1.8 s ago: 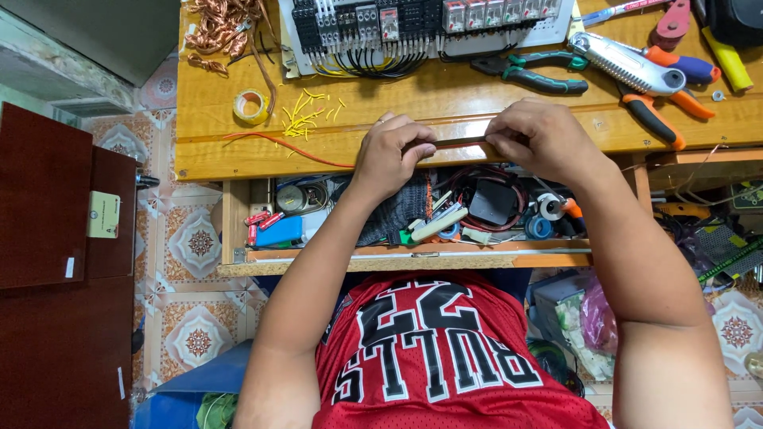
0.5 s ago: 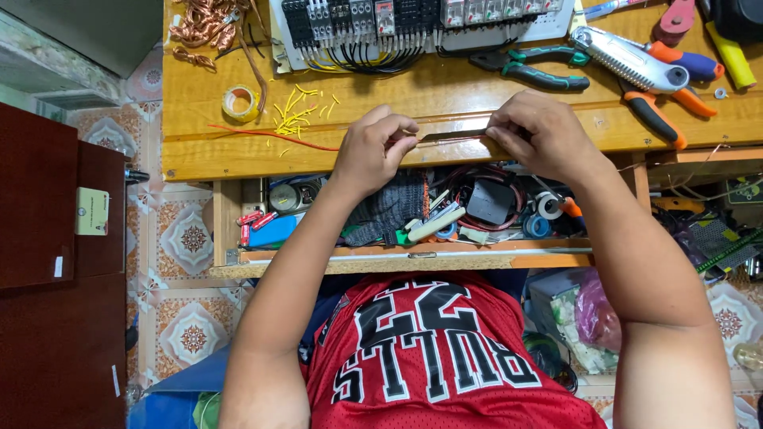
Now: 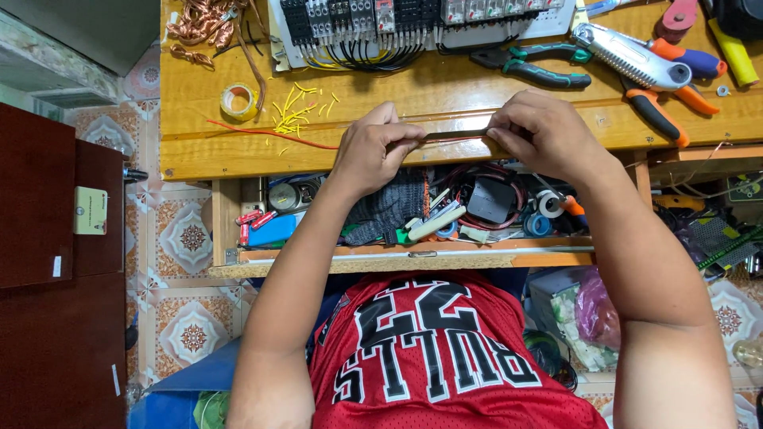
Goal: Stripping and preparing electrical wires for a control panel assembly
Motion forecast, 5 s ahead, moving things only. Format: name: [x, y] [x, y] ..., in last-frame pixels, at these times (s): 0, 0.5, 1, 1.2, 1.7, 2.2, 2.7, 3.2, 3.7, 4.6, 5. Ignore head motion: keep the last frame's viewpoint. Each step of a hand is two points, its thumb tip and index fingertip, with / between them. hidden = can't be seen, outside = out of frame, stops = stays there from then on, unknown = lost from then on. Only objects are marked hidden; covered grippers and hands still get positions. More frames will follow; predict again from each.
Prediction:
red insulated wire: [439, 141] [437, 139] [436, 140] [433, 140] [431, 141] [430, 141] [427, 143] [423, 143] [421, 144] [421, 143] [413, 144]
dark utility knife blade: [457, 135] [464, 124] [463, 124] [462, 124] [461, 126] [457, 127] [455, 128] [451, 133] [450, 135] [449, 135] [433, 137]
left hand: [415, 141]/[425, 137] [412, 139]/[414, 136] [405, 143]/[403, 142] [401, 141]/[400, 143] [402, 140]/[398, 147] [401, 142]/[398, 146] [377, 149]/[376, 153] [367, 145]/[366, 153] stops
right hand: [490, 130]/[492, 127] [492, 132]/[496, 128] [489, 130]/[492, 126] [489, 130]/[493, 126] [486, 132]/[492, 127] [484, 132]/[489, 128] [483, 131]/[487, 127] [480, 132]/[482, 126] [480, 132]/[481, 127] [476, 131]/[478, 126] [461, 134]/[465, 130]

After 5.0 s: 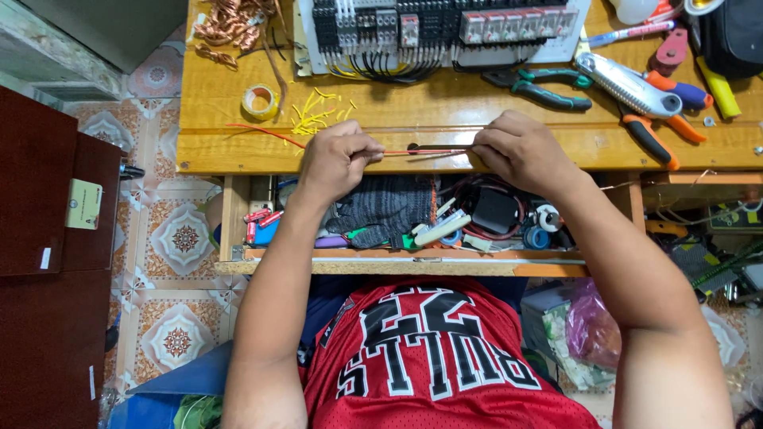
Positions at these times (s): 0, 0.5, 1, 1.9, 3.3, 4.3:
red insulated wire: [427, 153] [431, 155] [433, 155] [454, 159] [451, 158] [413, 143]
dark utility knife blade: [446, 147] [474, 131] [469, 132] [446, 118] [539, 156] [512, 150]
left hand: [382, 152]/[380, 157] [382, 156]/[381, 159] [379, 161]/[381, 156] [443, 124]/[452, 129] [452, 178]/[451, 135] [334, 137]/[325, 140]
right hand: [473, 146]/[476, 142] [499, 139]/[500, 138] [495, 144]/[495, 142] [476, 157]/[483, 145] [550, 144]/[541, 149] [508, 139]/[507, 118]

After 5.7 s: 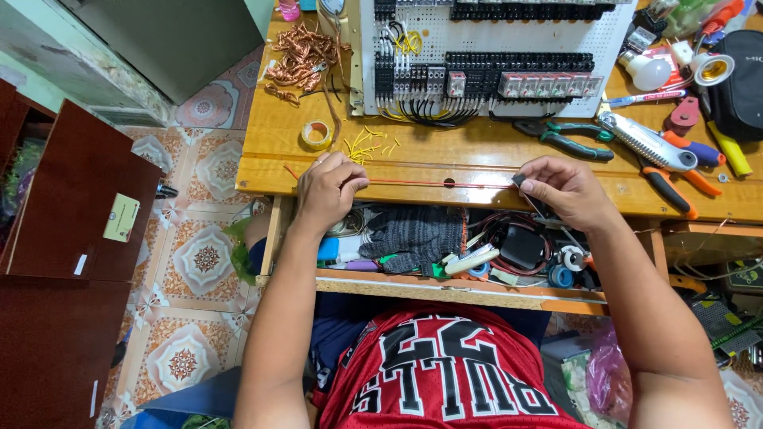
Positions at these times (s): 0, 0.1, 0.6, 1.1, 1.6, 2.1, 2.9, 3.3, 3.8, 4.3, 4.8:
red insulated wire: [439, 184] [438, 184] [434, 182] [392, 182] [358, 177] [358, 175] [471, 184] [488, 185] [368, 181] [361, 180] [356, 180]
dark utility knife blade: [529, 194] [529, 195] [519, 196] [412, 175] hidden hidden hidden [371, 171] hidden hidden hidden
left hand: [369, 178]/[364, 179] [368, 178]/[364, 179] [363, 176]/[362, 175] [355, 176]/[358, 180] [339, 177]/[350, 182] [338, 182]/[348, 189] [335, 181]/[347, 189] [336, 178]/[353, 186] stops
right hand: [519, 186]/[516, 173] [518, 186]/[515, 173] [510, 191]/[508, 180] [406, 181]/[408, 175] [367, 180]/[371, 174] [373, 180]/[379, 178] [367, 181]/[371, 179] [367, 181]/[374, 169] [375, 178]/[383, 171] [373, 183]/[377, 175] [367, 184]/[371, 177]

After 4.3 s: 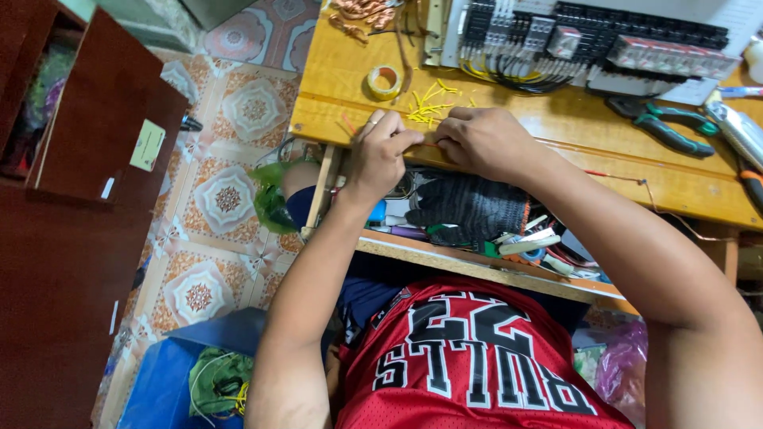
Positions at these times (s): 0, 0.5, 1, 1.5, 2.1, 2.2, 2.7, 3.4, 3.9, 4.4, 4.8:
red insulated wire: [429, 143] [424, 142] [423, 142] [424, 143] [428, 144] [429, 144] [432, 145] [440, 148] [445, 148] stops
right hand: [441, 148]/[447, 140] [436, 149]/[441, 142] [433, 150]/[439, 143] [433, 150]/[444, 145] [439, 150]/[452, 150] [438, 147]/[454, 150] [448, 145]/[464, 152] [459, 146]/[468, 149] [466, 149]/[471, 151] [475, 150]/[474, 150] [476, 152]/[478, 151]

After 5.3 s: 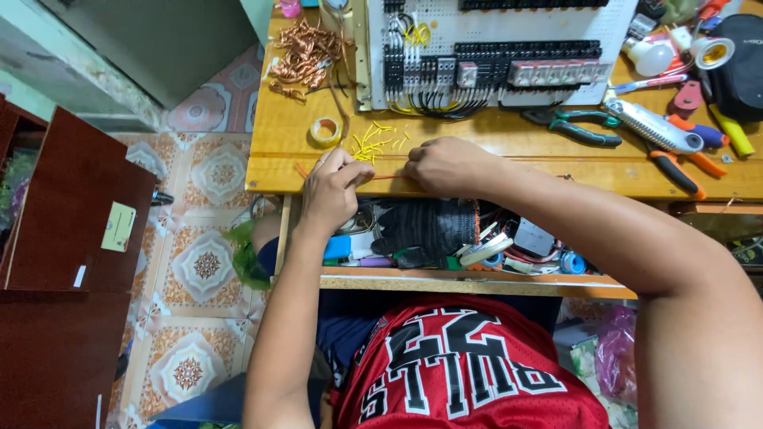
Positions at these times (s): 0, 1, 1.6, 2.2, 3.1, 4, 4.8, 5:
left hand: [355, 172]/[370, 175] [385, 170]/[377, 176] [382, 170]/[375, 175] [394, 178]/[388, 174] [406, 174]/[403, 179] [400, 172]/[398, 182] stops
right hand: [412, 173]/[424, 175] [416, 174]/[424, 176] [430, 176]/[434, 175] [431, 179]/[434, 175] [419, 182]/[427, 179] stops

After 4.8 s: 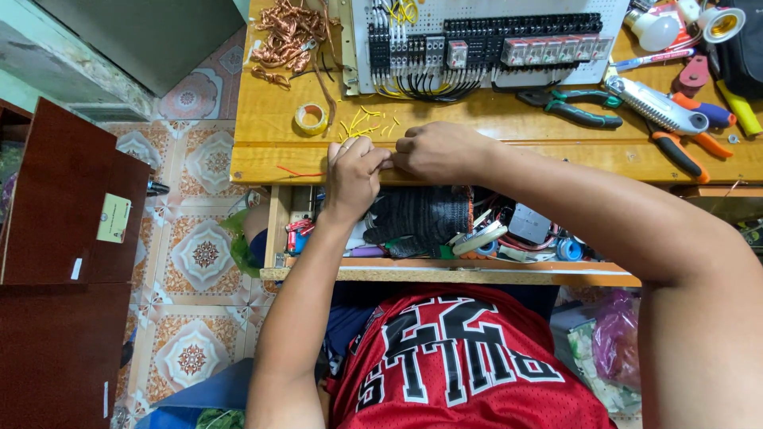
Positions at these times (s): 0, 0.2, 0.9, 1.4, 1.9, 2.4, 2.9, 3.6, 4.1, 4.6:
red insulated wire: [392, 164] [393, 164] [399, 163] [402, 163] [407, 164] [410, 164] [414, 163] [417, 164] [432, 163] [432, 151]
right hand: [401, 163]/[412, 164] [406, 164]/[414, 165] [413, 162]/[421, 163] [419, 162]/[426, 162] [428, 161]/[431, 162] [433, 161]/[434, 161] [438, 163]/[442, 160] [447, 159]/[447, 160] [488, 165]/[488, 157] [497, 145]/[495, 148]

